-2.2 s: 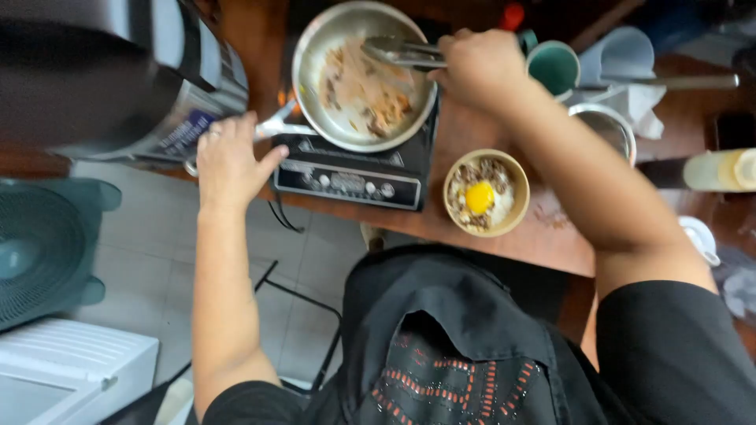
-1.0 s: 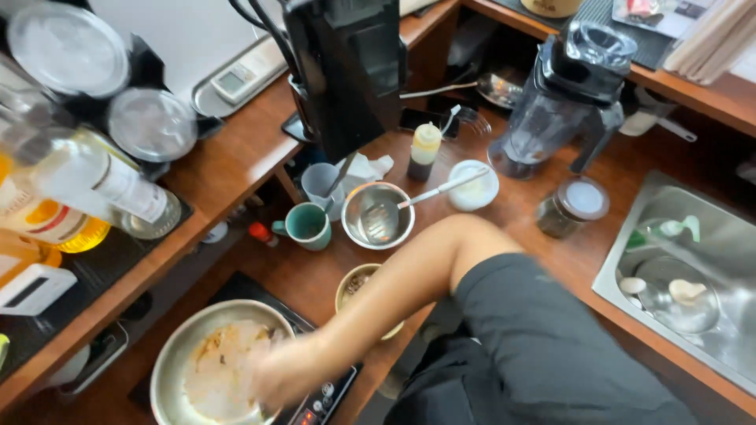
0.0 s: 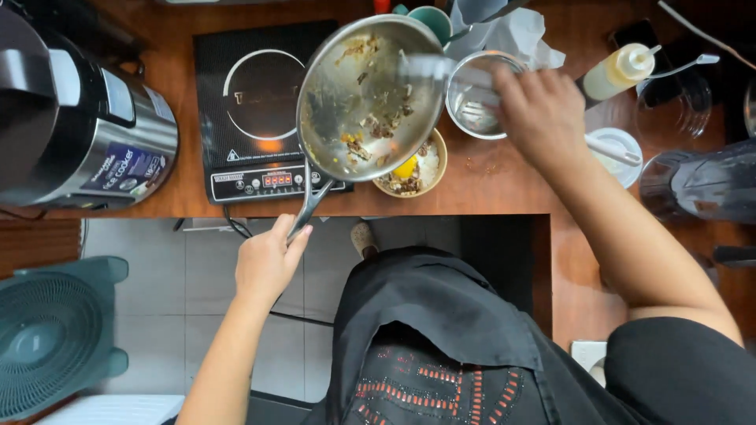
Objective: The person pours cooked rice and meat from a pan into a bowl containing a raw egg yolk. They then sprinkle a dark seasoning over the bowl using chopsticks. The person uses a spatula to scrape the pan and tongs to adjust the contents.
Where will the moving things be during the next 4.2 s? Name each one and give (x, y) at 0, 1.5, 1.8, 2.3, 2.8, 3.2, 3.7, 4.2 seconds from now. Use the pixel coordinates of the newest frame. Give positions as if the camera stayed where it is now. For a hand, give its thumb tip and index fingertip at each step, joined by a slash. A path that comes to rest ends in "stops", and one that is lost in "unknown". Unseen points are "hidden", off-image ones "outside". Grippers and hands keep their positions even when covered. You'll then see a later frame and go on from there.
stainless steel frying pan: (371, 97) (403, 129) (400, 116) (406, 120) (429, 130) (432, 132) (432, 134) (431, 128)
metal tongs with black tips: (461, 73) (475, 155) (483, 138) (477, 152) (477, 158) (479, 172) (496, 156) (494, 155)
left hand: (310, 232)/(294, 236) (330, 244)/(317, 245) (335, 238)/(321, 245) (333, 235)/(319, 240) (339, 234)/(328, 237) (341, 231)/(329, 240) (337, 230)/(325, 242) (340, 236)/(324, 246)
right hand: (491, 100)/(496, 69) (489, 179)/(495, 145) (523, 154)/(507, 124) (516, 165)/(496, 140) (515, 161)/(492, 142) (513, 176)/(492, 158) (529, 153)/(508, 140) (524, 142)/(498, 141)

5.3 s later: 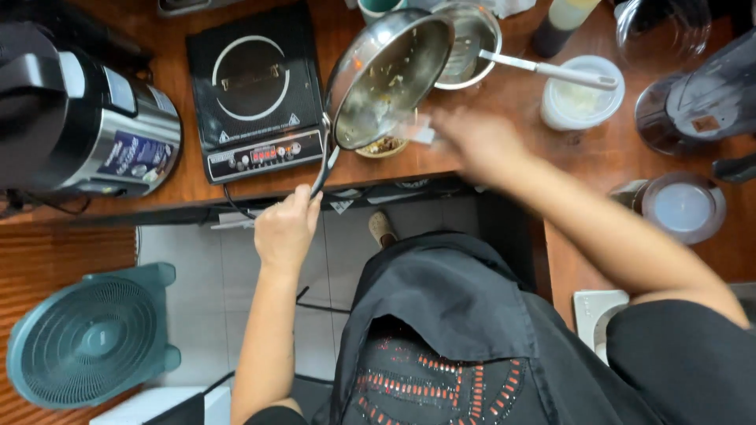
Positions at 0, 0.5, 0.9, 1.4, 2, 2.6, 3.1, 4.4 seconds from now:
stainless steel frying pan: (391, 79) (385, 77) (385, 78) (386, 80) (393, 77) (397, 86) (400, 89) (269, 78)
metal tongs with black tips: (423, 132) (430, 130) (450, 87) (463, 79) (446, 91) (453, 89) (449, 112) (462, 102)
left hand: (320, 195)/(304, 203) (322, 198)/(307, 200) (313, 196)/(300, 201) (312, 194)/(298, 199) (316, 190)/(303, 197) (312, 194)/(303, 200) (314, 194)/(302, 202) (299, 206)/(302, 211)
right hand: (440, 139)/(435, 124) (444, 155)/(449, 128) (487, 73)/(462, 70) (493, 69)/(467, 60) (474, 78)/(446, 72) (483, 78)/(456, 68) (485, 99)/(456, 88) (479, 123)/(480, 93)

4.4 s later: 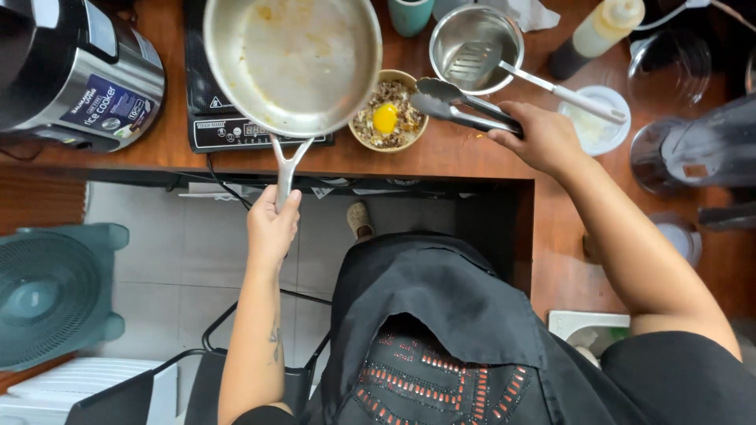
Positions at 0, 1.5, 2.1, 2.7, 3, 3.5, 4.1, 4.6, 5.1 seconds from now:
stainless steel frying pan: (293, 53) outside (161, 11) stops
metal tongs with black tips: (478, 112) (423, 64) (423, 72) (442, 89) (443, 73) (440, 92) (432, 107) (432, 84) (431, 100)
left hand: (297, 193)/(298, 199) (236, 142)/(243, 148) (206, 148)/(207, 138) (203, 152)/(199, 139) (200, 158)/(196, 147) (198, 164)/(195, 151) (198, 173)/(192, 161) stops
right hand: (492, 136)/(498, 105) (438, 60)/(441, 47) (440, 64)/(438, 54) (471, 78)/(468, 84) (468, 60)/(453, 50) (472, 79)/(463, 81) (445, 121)/(443, 84) (458, 69)/(456, 69) (453, 86)/(449, 86)

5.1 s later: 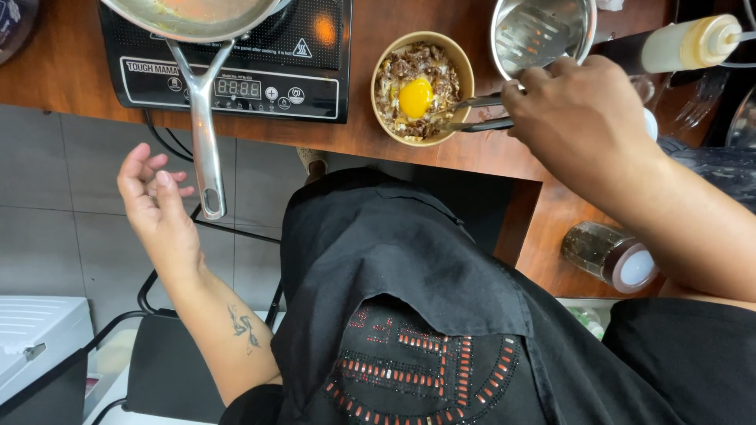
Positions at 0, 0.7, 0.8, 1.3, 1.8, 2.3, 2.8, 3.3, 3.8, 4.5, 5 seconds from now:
metal tongs with black tips: (502, 112) (523, 115) (523, 114) (488, 116) (497, 99) (515, 69) (483, 77) (469, 87) (455, 41) (227, 11) outside
left hand: (161, 172)/(145, 148) (154, 175)/(139, 151) (155, 175)/(140, 152) (163, 175)/(149, 152) (148, 193)/(135, 170) (136, 178)/(121, 153) (137, 169)/(124, 144) (142, 169)/(127, 144) (392, 167)/(398, 163) (238, 119)/(259, 146) (282, 127)/(304, 113)
right hand: (538, 107)/(531, 102) (541, 135)/(560, 114) (543, 126)/(558, 113) (531, 106)/(524, 110) (544, 82)/(540, 87) (521, 93)/(550, 78) (484, 99)/(505, 66) (473, 105)/(493, 72) (462, 92)/(421, 78) outside outside

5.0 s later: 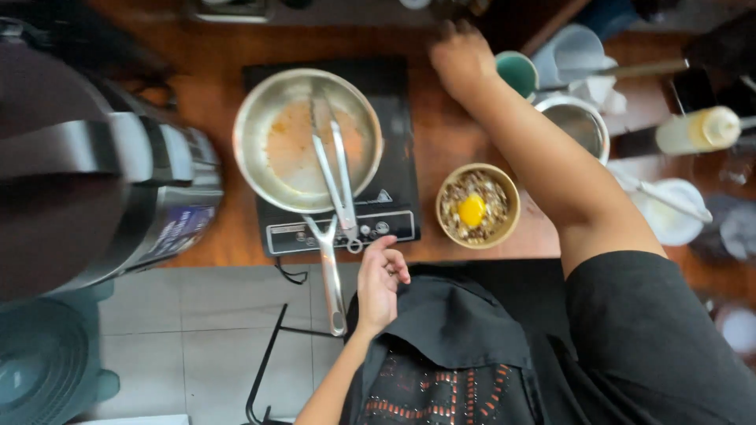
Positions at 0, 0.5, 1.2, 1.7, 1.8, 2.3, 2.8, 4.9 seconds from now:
small spice bottle with red label: (479, 168) (486, 268) (516, 283) (476, 227) (477, 222) (473, 230) (476, 228) (450, 60)
red bottle cap: (491, 151) (506, 258) (599, 247) (572, 209) (574, 209) (578, 208) (604, 219) (457, 47)
left hand: (380, 254)/(393, 239) (487, 287)/(469, 271) (502, 290)/(499, 268) (474, 237)/(478, 216) (471, 235)/(480, 215) (477, 241)/(482, 219) (501, 243)/(494, 218) (531, 270)/(526, 232)
right hand: (443, 52)/(442, 49) (477, 256)/(481, 248) (568, 248)/(562, 231) (552, 207)/(559, 194) (554, 207)/(559, 194) (559, 207)/(563, 193) (575, 224)/(578, 199) (746, 297)/outside

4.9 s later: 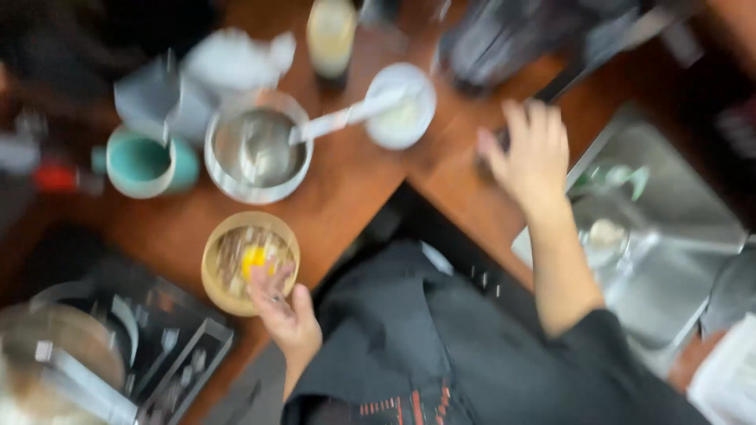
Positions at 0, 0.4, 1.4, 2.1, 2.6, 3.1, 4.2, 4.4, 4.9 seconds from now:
glass jar of dark seasoning: (496, 153) (506, 155) (371, 275) (337, 280) (303, 329) (298, 329) (297, 322) (298, 328) (293, 326)
round brown jar lid with pale center: hidden (522, 150) (421, 263) (362, 205) (340, 186) stops
long metal chopsticks: (170, 92) (170, 92) (170, 92) hidden hidden (340, 174) (243, 246) (227, 256) (216, 245)
left hand: (299, 285)/(257, 267) (433, 194)/(426, 169) (332, 271)/(348, 244) (287, 305)/(312, 269) (265, 368)/(279, 324) (265, 371)/(273, 328) (265, 368)/(283, 329) (267, 376)/(285, 337) (267, 371)/(277, 331)
right hand: (477, 132)/(502, 101) (487, 178)/(518, 117) (468, 355)/(441, 329) (369, 244)/(333, 188) (221, 103)/(209, 51) (393, 140)/(379, 123) (281, 207)/(287, 189) (268, 215)/(271, 202) (265, 202)/(269, 189)

